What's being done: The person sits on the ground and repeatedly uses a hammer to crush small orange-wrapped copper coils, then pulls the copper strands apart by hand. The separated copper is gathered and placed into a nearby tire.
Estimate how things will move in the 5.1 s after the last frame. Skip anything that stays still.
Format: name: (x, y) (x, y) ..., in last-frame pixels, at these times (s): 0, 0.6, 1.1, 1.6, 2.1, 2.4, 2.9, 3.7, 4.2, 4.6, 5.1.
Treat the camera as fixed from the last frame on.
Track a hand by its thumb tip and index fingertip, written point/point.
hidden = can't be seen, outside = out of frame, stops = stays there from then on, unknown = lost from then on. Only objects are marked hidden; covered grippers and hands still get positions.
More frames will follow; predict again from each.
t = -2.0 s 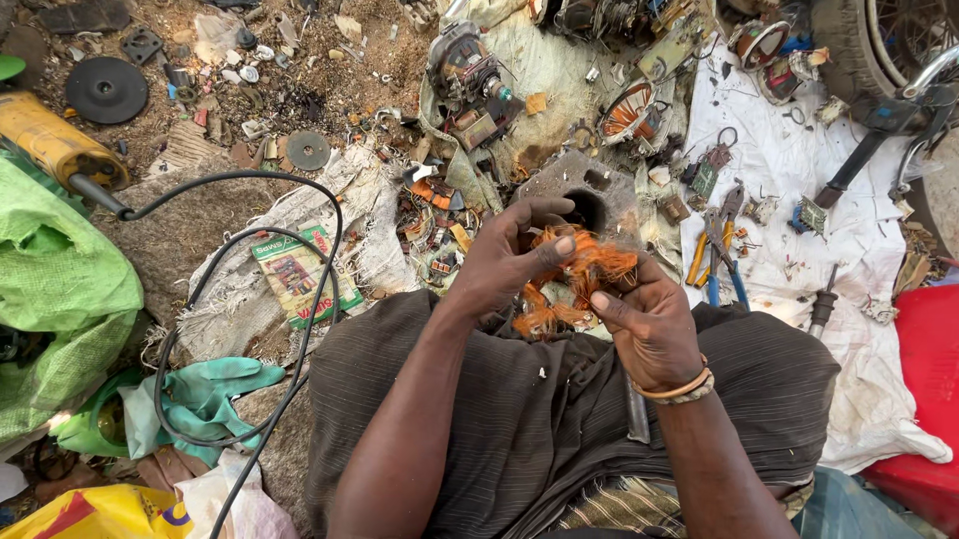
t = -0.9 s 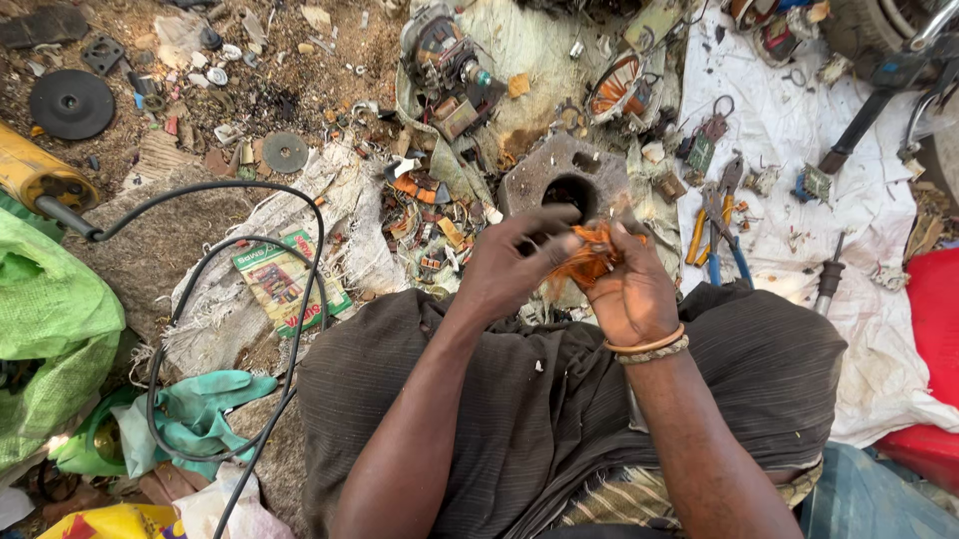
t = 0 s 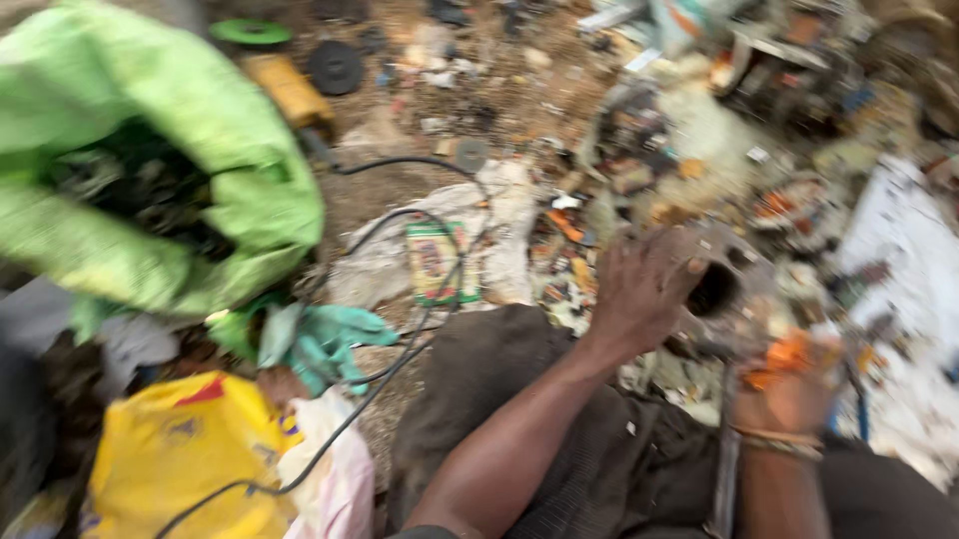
metal-handled hammer: (728, 434) (706, 432) (684, 431) (739, 474) (754, 450) (750, 424) (729, 418) (832, 523) (832, 523) (832, 523) (781, 448)
small orange-wrapped copper coil: (565, 225) (565, 225) (565, 225) (565, 225) (565, 225) (565, 225) (593, 255) (656, 325) (673, 351) (624, 313) (620, 314)
left hand: (694, 272)/(678, 237) (572, 204)/(577, 197) outside/(629, 512) outside (637, 465)/(623, 465) (584, 350)/(577, 340) (574, 234)/(582, 227) (684, 316)/(692, 306) (697, 375)/(690, 351) (634, 332)/(632, 312) (617, 329)/(613, 303)
right hand: (837, 369)/(801, 352) (664, 386)/(673, 334) outside/(665, 510) outside outside/(713, 530) outside/(712, 523) (701, 529)/(698, 513) (751, 393)/(725, 380) (720, 366)/(702, 359) (710, 389)/(725, 388) (706, 408)/(699, 387)

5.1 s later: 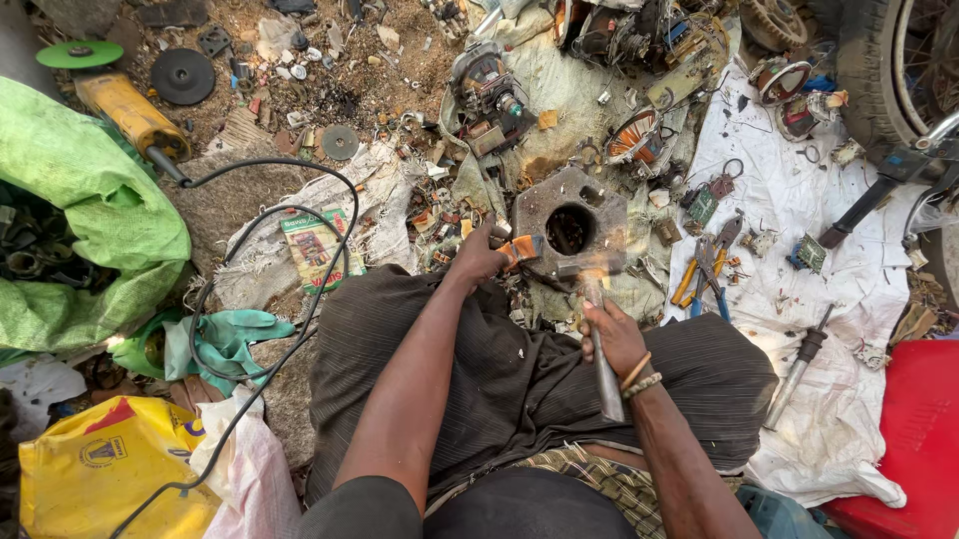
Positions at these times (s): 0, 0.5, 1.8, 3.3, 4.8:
metal-handled hammer: (598, 325) (555, 290) (602, 331) (584, 348) (584, 348)
small orange-wrapped copper coil: (520, 249) (522, 251) (525, 252) (539, 259) (541, 266)
left hand: (511, 262)/(506, 239) (516, 256)/(512, 242) (532, 266)/(527, 236) (536, 255)/(537, 252) (533, 246)/(537, 246)
right hand: (584, 312)/(582, 297) (548, 290)/(566, 252) (597, 328)/(596, 306) (600, 248)/(599, 244) (568, 255)/(564, 251)

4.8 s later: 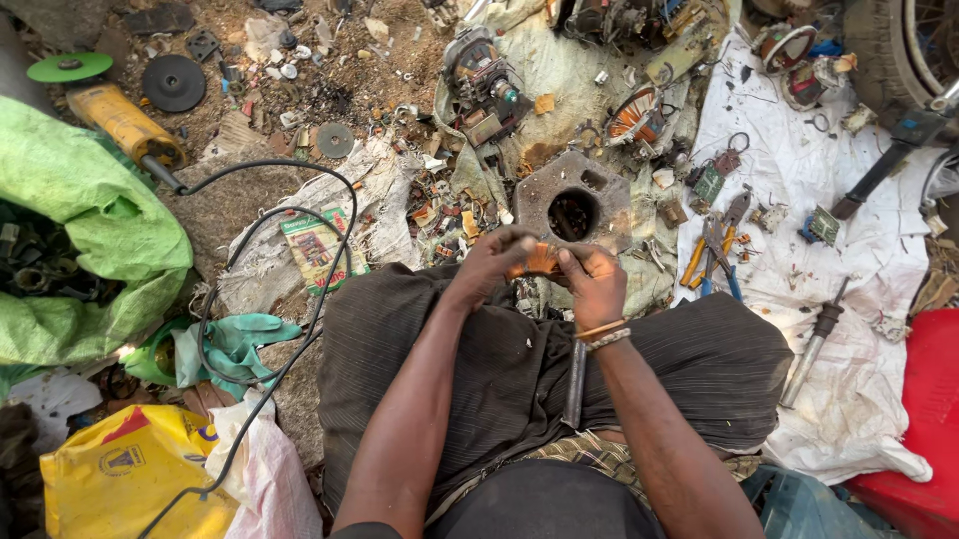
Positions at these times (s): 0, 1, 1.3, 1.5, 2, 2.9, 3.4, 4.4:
left hand: (529, 242)/(534, 241) (530, 239)/(534, 242) (535, 248)/(538, 253) (534, 246)/(536, 251) (527, 239)/(526, 249) (540, 243)/(534, 244) (547, 251)/(544, 255) (532, 238)/(533, 240)
right hand: (565, 249)/(561, 245) (562, 261)/(563, 254) (551, 262)/(547, 247) (550, 269)/(549, 258) (536, 274)/(543, 276) (553, 263)/(554, 264) (558, 258)/(552, 260) (554, 256)/(558, 258)

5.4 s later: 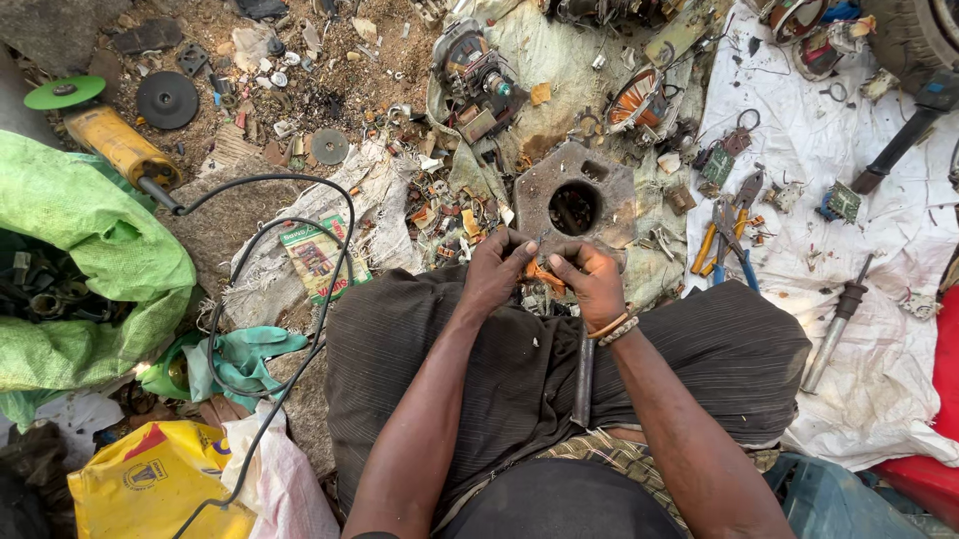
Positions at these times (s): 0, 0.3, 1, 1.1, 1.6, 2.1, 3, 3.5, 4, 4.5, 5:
small orange-wrapped copper coil: (542, 273) (539, 278) (538, 277) (537, 271) (530, 251) (534, 240) (544, 293) (571, 264) (591, 263) (576, 257) (578, 267)
left hand: (533, 247)/(530, 250) (533, 247)/(530, 250) (534, 251)/(528, 256) (532, 249)/(527, 256) (509, 236)/(510, 244) (510, 229)/(520, 239) (522, 248)/(522, 250) (553, 253)/(546, 267) (579, 273)/(571, 276) (566, 263)/(564, 257) (565, 270)/(558, 251)
right hand: (554, 260)/(552, 258) (547, 266)/(546, 261) (555, 280)/(558, 236) (556, 276)/(559, 247) (637, 230)/(631, 232) (470, 258)/(481, 206) (558, 316)/(547, 320) (579, 297)/(562, 288) (603, 295)/(582, 287) (595, 293)/(570, 279) (589, 284)/(575, 271)

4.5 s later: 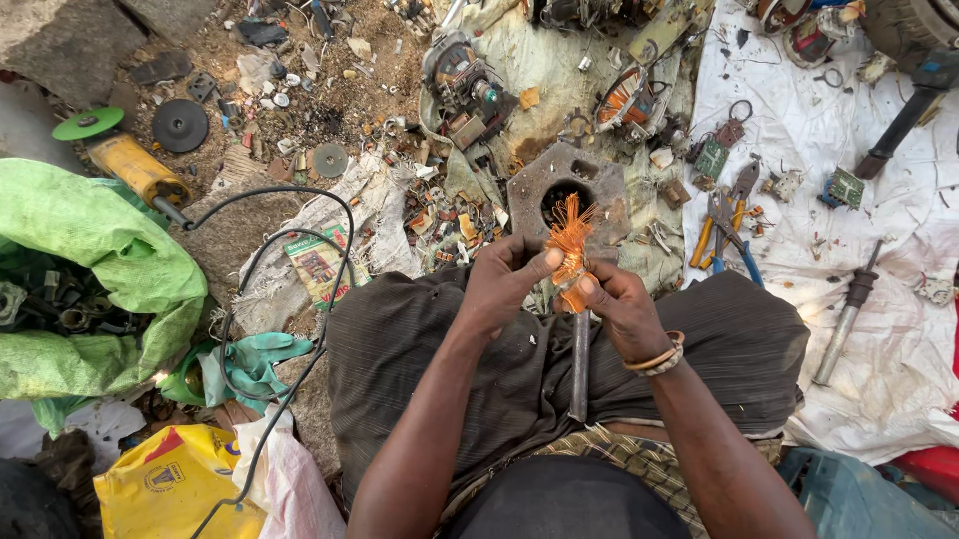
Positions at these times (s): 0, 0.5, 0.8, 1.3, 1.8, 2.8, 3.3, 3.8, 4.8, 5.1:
small orange-wrapped copper coil: (569, 255) (572, 264) (575, 259) (570, 261) (573, 250) (553, 272) (548, 273) (546, 261) stops
left hand: (558, 260)/(559, 255) (557, 267)/(552, 250) (569, 281)/(552, 244) (561, 279)/(552, 245) (513, 301)/(519, 269) (536, 263)/(536, 266) (537, 274)/(526, 281) (531, 285)/(527, 286) stops
right hand: (588, 289)/(565, 276) (583, 280)/(570, 269) (583, 277)/(576, 265) (582, 275)/(575, 264) (583, 271)/(579, 255) (558, 308)/(559, 279) (565, 302)/(559, 271) (560, 303)/(564, 261) (557, 294)/(563, 265) (566, 285)/(577, 262)

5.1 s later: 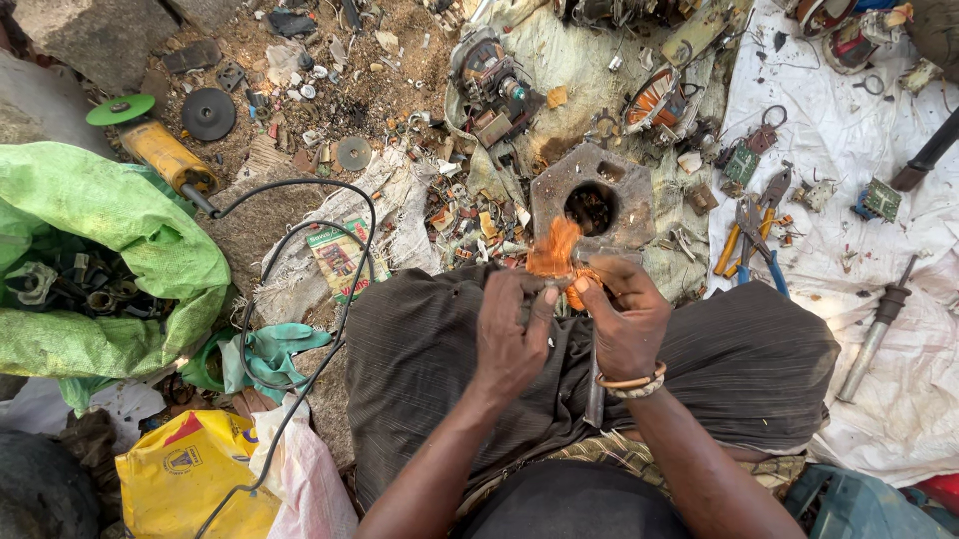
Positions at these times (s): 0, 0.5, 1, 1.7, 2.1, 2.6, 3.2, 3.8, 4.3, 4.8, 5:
small orange-wrapped copper coil: (562, 260) (559, 271) (580, 256) (652, 232) (589, 272) (569, 278) (569, 279) (576, 262) (566, 259) (576, 268) (581, 278)
left hand: (548, 289)/(540, 288) (542, 287)/(521, 258) (556, 284)/(546, 267) (493, 301)/(482, 287) (166, 286)/(109, 274) (552, 286)/(557, 280) (561, 283)/(563, 288) (576, 302)/(558, 256) (541, 262)/(532, 234) (547, 264)/(542, 252) (559, 274)/(556, 246)
right hand: (579, 285)/(591, 262) (555, 300)/(561, 272) (575, 285)/(583, 266) (651, 251)/(662, 237) (594, 306)/(594, 265) (588, 307)/(588, 277) (600, 307)/(598, 283) (608, 293)/(601, 273) (600, 289)/(591, 269) (608, 288)/(599, 273) (612, 290)/(596, 281)

